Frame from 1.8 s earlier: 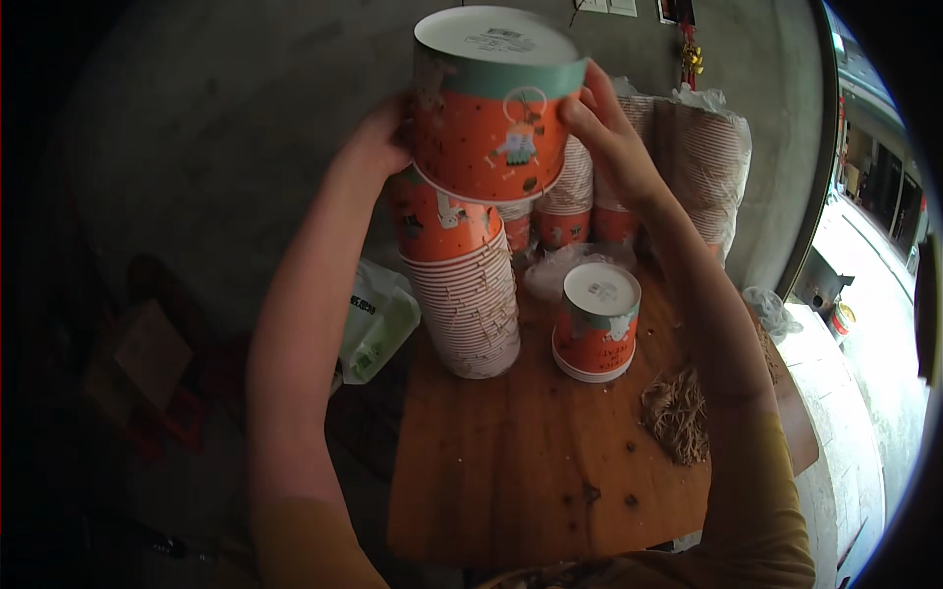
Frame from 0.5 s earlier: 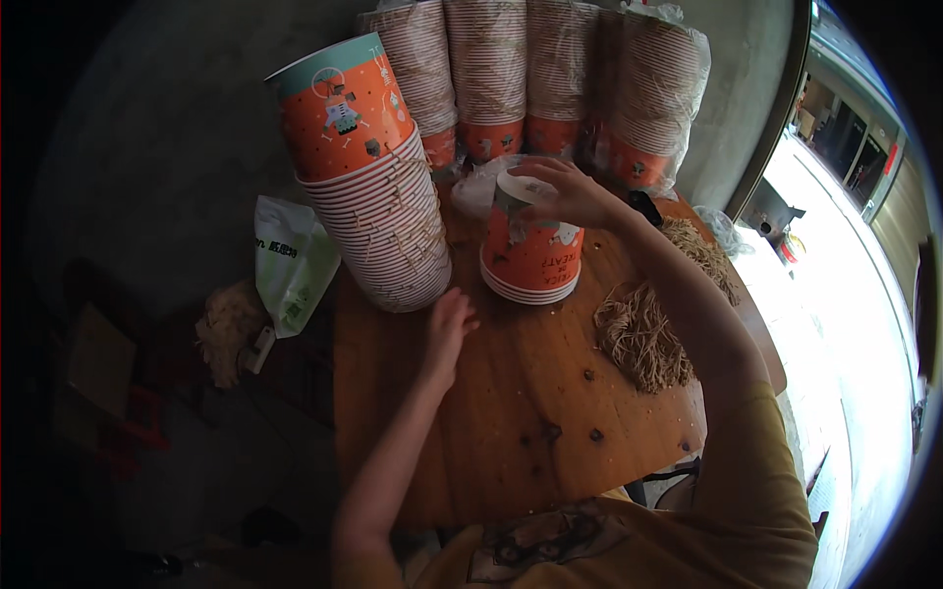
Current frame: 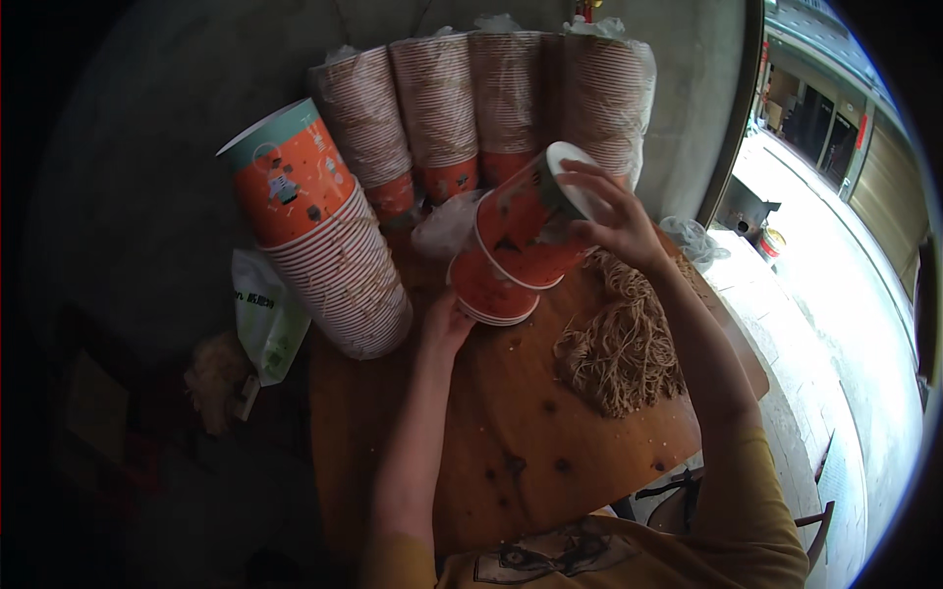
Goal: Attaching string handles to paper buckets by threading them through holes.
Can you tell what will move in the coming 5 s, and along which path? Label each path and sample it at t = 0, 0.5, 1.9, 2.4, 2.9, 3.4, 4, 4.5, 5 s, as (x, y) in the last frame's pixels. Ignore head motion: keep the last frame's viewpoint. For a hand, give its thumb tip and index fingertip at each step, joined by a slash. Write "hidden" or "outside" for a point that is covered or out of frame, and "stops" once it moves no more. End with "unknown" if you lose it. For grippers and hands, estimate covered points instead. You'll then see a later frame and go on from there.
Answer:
orange and teal paper bucket: (539, 218) (641, 285) (502, 383) stops
piece of tan twine: hidden hidden hidden (647, 387) (600, 460) (563, 458) (556, 458) (559, 432) (538, 415)
left hand: (456, 283)/(463, 272) (441, 286)/(439, 272) (571, 421)/(577, 372) (607, 443)/(610, 423) (602, 476)/(607, 472) (560, 485)/(553, 480) (539, 475)/(533, 468) (529, 435)/(535, 407) (515, 426)/(525, 395)
right hand: (570, 232)/(563, 182) (693, 327)/(692, 257) (625, 369)/(630, 356) (659, 360)/(651, 358) (612, 413)/(605, 407) (563, 472)/(555, 452) (570, 459)/(567, 464) (562, 439)/(566, 436) (544, 424)/(552, 417)

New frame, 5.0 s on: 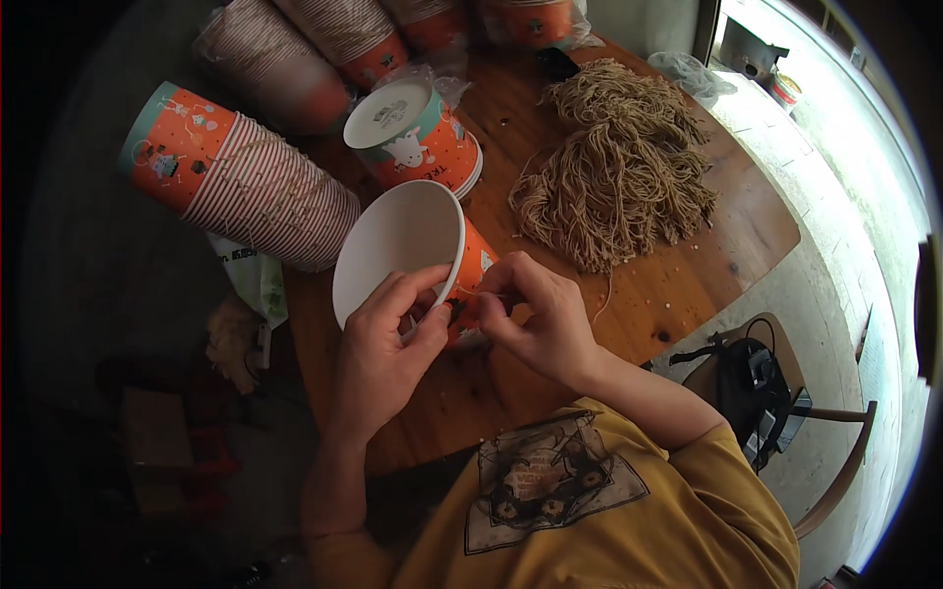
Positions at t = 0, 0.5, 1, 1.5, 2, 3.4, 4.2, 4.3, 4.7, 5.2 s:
orange and teal paper bucket: (413, 264) (414, 266) (423, 265) (421, 272) (431, 269) (435, 265) (437, 271) (430, 266) (429, 271) (429, 276)
piece of tan twine: (474, 292) (471, 292) (499, 300) (490, 271) (510, 250) (515, 267) (516, 275) (525, 274) (524, 266) (511, 271)
left hand: (439, 312)/(446, 270) (446, 316)/(451, 274) (477, 304)/(482, 296) (475, 247)/(480, 246) (504, 260)/(513, 261) (503, 275)/(508, 262) (512, 283)/(513, 236) (508, 271)/(519, 225) (511, 267)/(522, 221) (499, 285)/(515, 243)
right hand: (486, 302)/(492, 291) (482, 298)/(490, 289) (504, 300)/(511, 290) (537, 287)/(534, 268) (495, 223)/(489, 212) (534, 261)/(536, 247) (525, 290)/(538, 269) (530, 288)/(543, 265) (529, 279)/(538, 260) (525, 279)/(533, 269)

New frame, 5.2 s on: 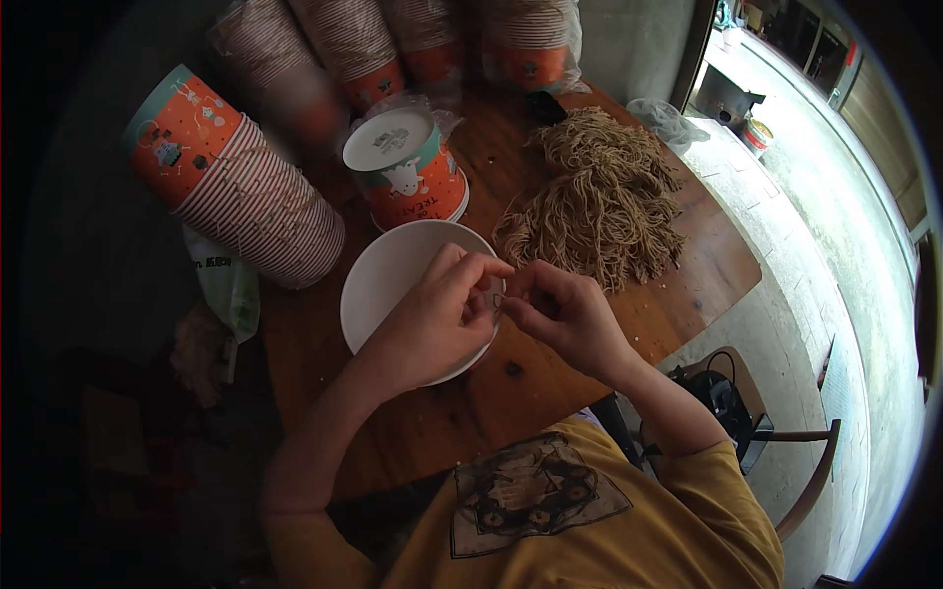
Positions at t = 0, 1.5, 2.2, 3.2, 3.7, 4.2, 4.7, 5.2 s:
orange and teal paper bucket: (421, 302) (416, 300) (415, 303) (417, 302) (418, 304) (431, 299) (434, 281) (408, 264)
piece of tan twine: (498, 302) (493, 300) (494, 302) (505, 304) (508, 322) (523, 321) (514, 346) (499, 298)
left hand: (487, 314)/(504, 276) (485, 300)/(486, 293) (483, 301)/(477, 281) (496, 302)/(498, 290) (491, 307)/(496, 299) (511, 333)/(525, 304) (494, 342)/(512, 309) (368, 331)/(373, 329)
right hand: (510, 310)/(518, 301) (505, 312)/(514, 303) (505, 303)/(507, 300) (516, 310)/(522, 308) (526, 332)/(528, 328) (549, 328)/(544, 308) (535, 386)/(529, 378) (642, 317)/(630, 318)

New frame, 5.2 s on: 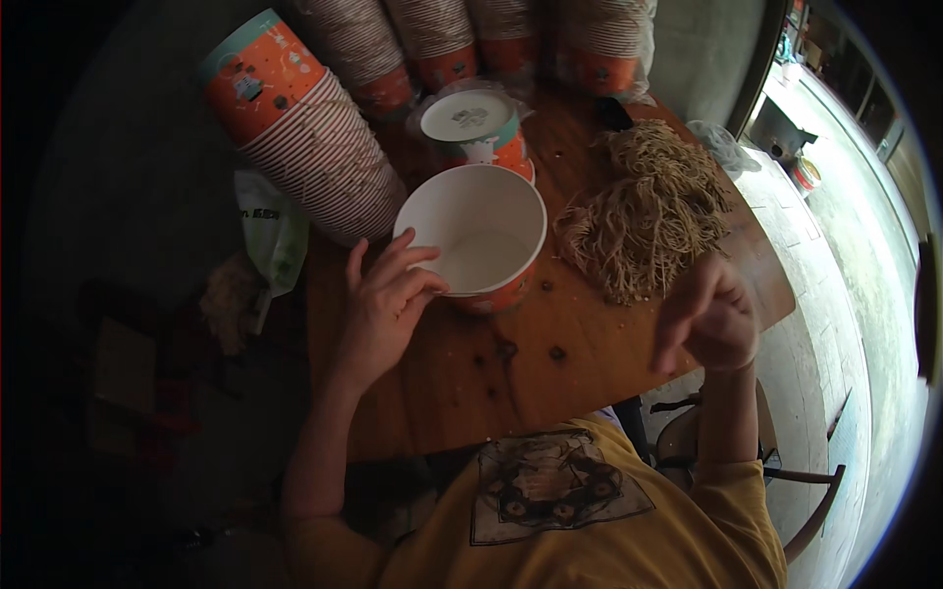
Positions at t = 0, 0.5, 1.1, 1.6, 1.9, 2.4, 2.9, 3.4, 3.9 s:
orange and teal paper bucket: (471, 237) (441, 289) (436, 301) (436, 301) (436, 301) (438, 286) (430, 283) stops
piece of tan twine: (566, 276) (557, 232) (486, 236) (514, 268) (488, 306) (479, 266) (438, 251) (429, 247) (439, 248)
left hand: (426, 293)/(432, 291) (368, 260)/(374, 270) (527, 365)/(534, 322) (536, 385)/(539, 352) (518, 379)/(507, 364) (450, 332)/(457, 294) (432, 319)/(438, 298) (445, 326)/(452, 307) (452, 323)/(450, 298)
right hand: (697, 309)/(688, 307) (764, 244)/(769, 210) (585, 327)/(575, 339) (544, 369)/(514, 342) (544, 365)/(536, 356) (522, 333)/(534, 328) (496, 322)/(508, 317) (475, 323)/(480, 315) (486, 316)/(500, 311)

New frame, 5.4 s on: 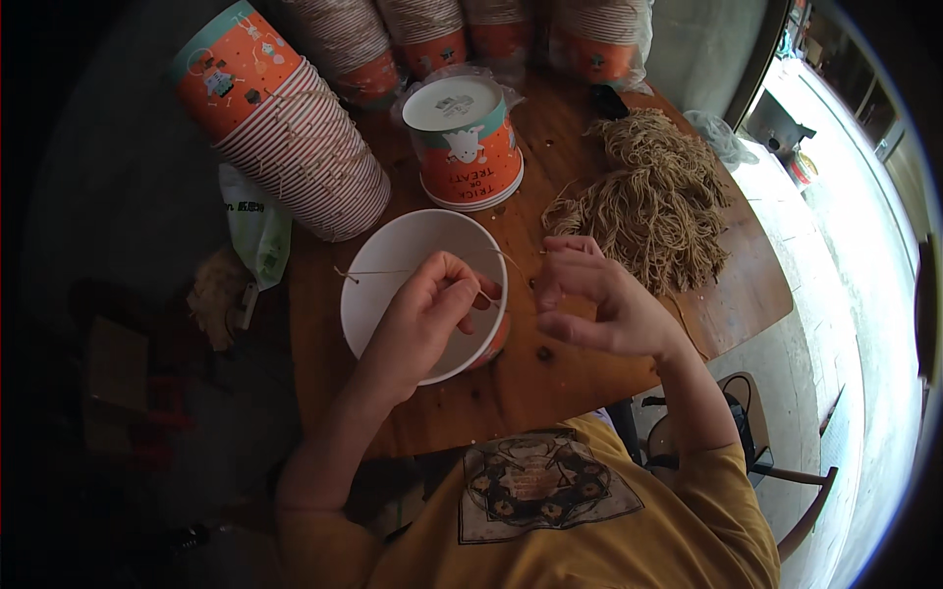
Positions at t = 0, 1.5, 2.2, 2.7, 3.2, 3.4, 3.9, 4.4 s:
orange and teal paper bucket: (426, 296) (463, 288) (468, 292) stops
piece of tan twine: (413, 271) (417, 270) (421, 275) (425, 278) (431, 269) (430, 270) (431, 270) (438, 270)
left hand: (472, 278)/(477, 286) (537, 276)/(545, 279) (545, 294)/(534, 269) (547, 314)/(535, 274) (541, 314)/(529, 279) (542, 317)/(535, 285) (532, 314)/(529, 298) (539, 315)/(535, 305)
right hand: (543, 329)/(555, 319) (539, 312)/(564, 307) (558, 287)/(541, 271) (571, 313)/(574, 303) (556, 316)/(562, 297) (554, 313)/(562, 297) (556, 315)/(564, 302) (564, 316)/(569, 305)

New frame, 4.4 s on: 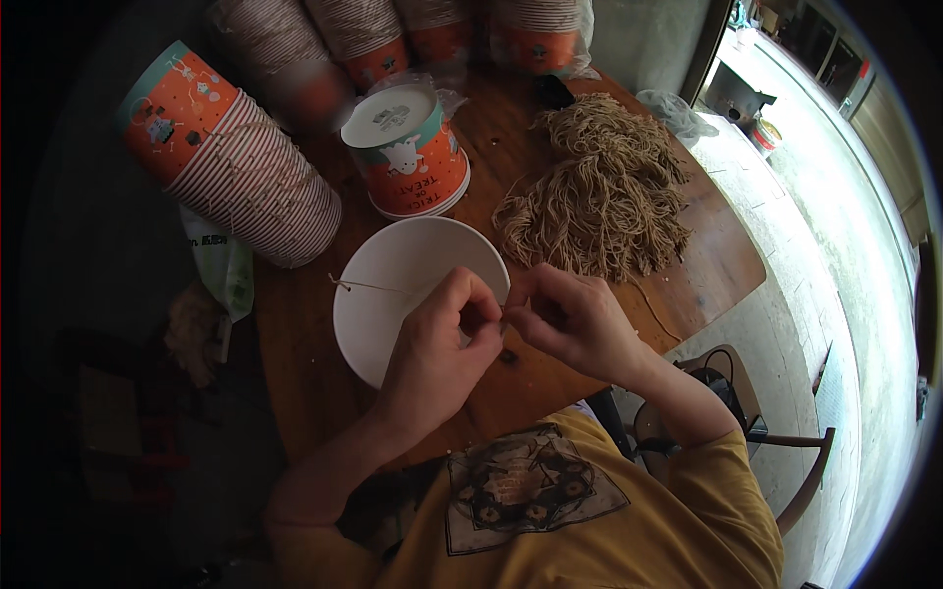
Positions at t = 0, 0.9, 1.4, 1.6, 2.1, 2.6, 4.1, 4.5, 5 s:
piece of tan twine: (383, 289) (391, 287) (391, 285) (392, 283) (393, 287) (396, 288) stops
left hand: (491, 320)/(485, 312) (500, 308)/(486, 295) (496, 310)/(484, 297) (499, 312)/(487, 297) (496, 317)/(482, 295) (504, 311)/(490, 301) (508, 317)/(497, 294) stops
right hand: (516, 319)/(521, 307) (524, 320)/(520, 307) (523, 313)/(518, 306) (517, 315)/(518, 298) (518, 311)/(517, 298) (529, 337)/(524, 319) (525, 313)/(512, 304) (528, 297)/(518, 300) (542, 288)/(533, 291)

